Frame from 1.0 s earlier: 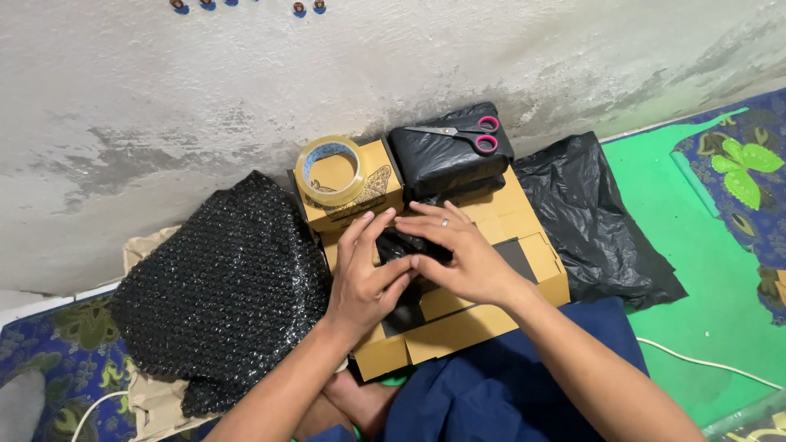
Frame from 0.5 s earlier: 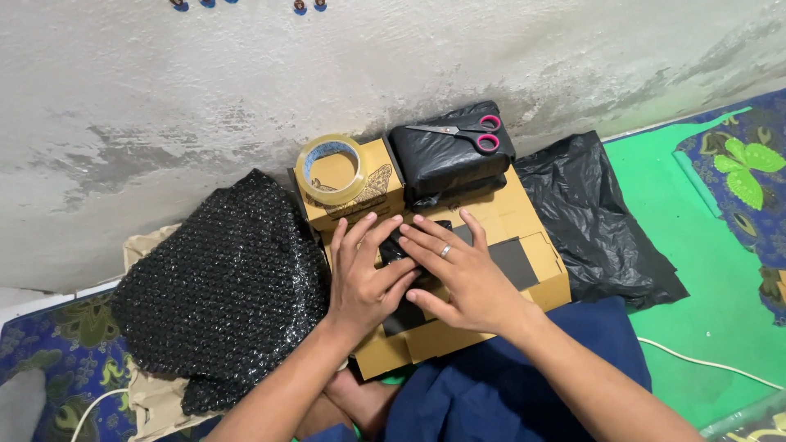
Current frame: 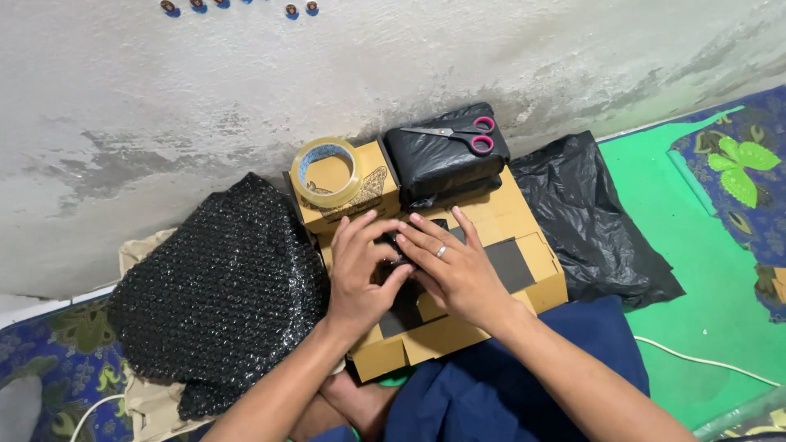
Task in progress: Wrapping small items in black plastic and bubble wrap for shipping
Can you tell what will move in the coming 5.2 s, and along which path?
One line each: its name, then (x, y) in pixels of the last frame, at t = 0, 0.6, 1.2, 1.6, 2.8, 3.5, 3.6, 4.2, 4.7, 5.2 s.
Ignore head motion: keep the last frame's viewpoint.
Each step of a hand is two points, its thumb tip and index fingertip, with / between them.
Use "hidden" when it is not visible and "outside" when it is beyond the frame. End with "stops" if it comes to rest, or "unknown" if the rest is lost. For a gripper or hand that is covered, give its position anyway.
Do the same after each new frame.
small black plastic-wrapped package: (403, 249) (412, 247) (411, 250) (409, 252) (411, 252) (413, 251) (414, 251) (415, 251) (414, 251) (428, 246)
left hand: (415, 263)/(400, 258) (418, 269)/(415, 234) (413, 275)/(418, 245) (414, 271)/(418, 248) (415, 265)/(415, 256) (416, 268)/(418, 251) (416, 267)/(418, 254) (418, 265)/(416, 257) (415, 262)/(412, 255) (392, 248)/(388, 236)
right hand: (409, 270)/(398, 239) (409, 264)/(409, 251) (414, 279)/(418, 251) (417, 268)/(414, 248) (415, 267)/(414, 248) (421, 265)/(421, 256) (420, 265)/(420, 257) (418, 303)/(437, 235) (408, 311)/(435, 236) (427, 293)/(442, 229)

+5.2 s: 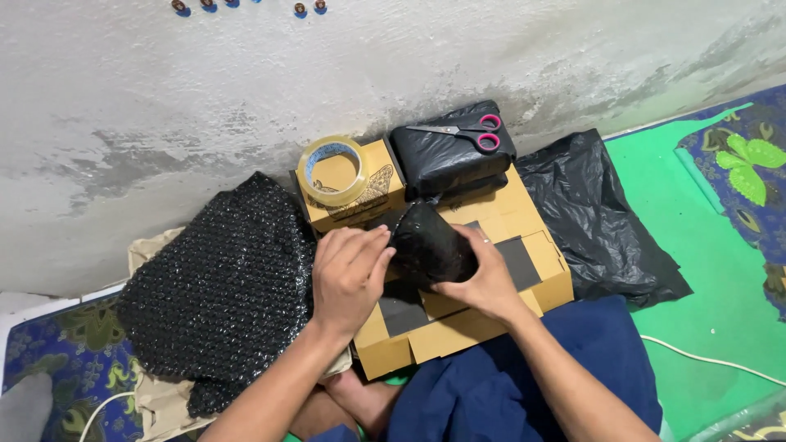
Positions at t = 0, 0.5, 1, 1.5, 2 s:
small black plastic-wrapped package: (431, 244) (413, 239) (397, 242) (396, 235) (402, 226)
left hand: (396, 246)/(392, 234) (394, 267)/(390, 262) (393, 280)/(396, 277) (379, 263)/(371, 261) (347, 214)/(334, 181)
right hand: (430, 291)/(445, 227) (435, 262)/(422, 208) (412, 254)/(393, 212) (392, 263)/(379, 197) (382, 247)/(386, 171)

